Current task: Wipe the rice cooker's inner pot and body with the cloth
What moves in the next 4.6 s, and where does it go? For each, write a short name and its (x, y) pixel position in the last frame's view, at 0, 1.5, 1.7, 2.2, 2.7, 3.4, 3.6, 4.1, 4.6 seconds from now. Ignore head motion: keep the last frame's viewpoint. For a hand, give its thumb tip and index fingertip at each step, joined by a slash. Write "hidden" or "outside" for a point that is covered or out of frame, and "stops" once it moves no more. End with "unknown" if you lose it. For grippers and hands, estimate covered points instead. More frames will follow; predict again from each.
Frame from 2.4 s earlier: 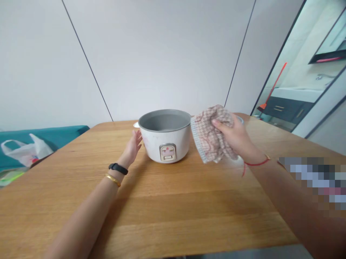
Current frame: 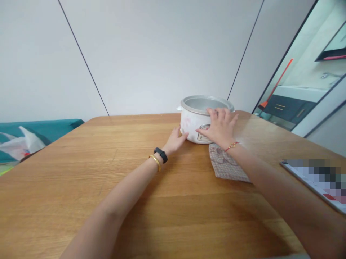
white rice cooker body: (201, 124) (226, 116) stops
metal inner pot: (207, 105) (230, 99) stops
checkered cloth: (228, 164) (242, 143) stops
left hand: (191, 134)/(185, 126) (138, 157)/(140, 156) (136, 158)/(138, 157) (137, 162)/(138, 157) stops
right hand: (198, 128)/(208, 109) (224, 142)/(218, 138) (214, 144)/(209, 140) (200, 161)/(196, 159) stops

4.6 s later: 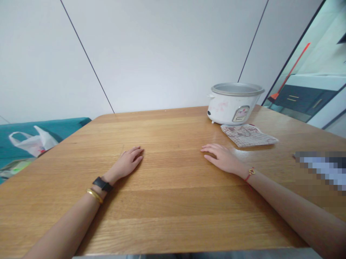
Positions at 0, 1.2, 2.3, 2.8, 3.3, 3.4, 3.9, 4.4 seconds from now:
right hand: (205, 156)/(200, 152) (205, 156)/(200, 152) (206, 156)/(201, 152) (205, 156)/(201, 152) (206, 156)/(201, 150) (206, 156)/(201, 151) (205, 155)/(204, 139) (204, 156)/(203, 146)

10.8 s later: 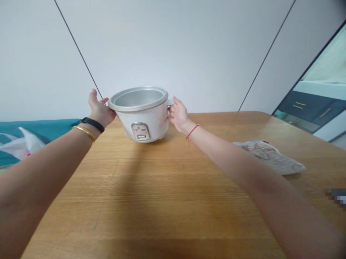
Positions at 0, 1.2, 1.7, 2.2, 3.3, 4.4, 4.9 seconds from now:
white rice cooker body: (142, 122) (107, 132) stops
metal inner pot: (139, 99) (101, 111) stops
checkered cloth: (269, 157) hidden (136, 198) (88, 182) (92, 177) stops
left hand: (93, 90)/(108, 97) (63, 160)/(68, 159) (153, 177)/(146, 167) (121, 164)/(111, 153) (143, 182)/(143, 170) (144, 182)/(145, 175) (145, 182)/(146, 174)

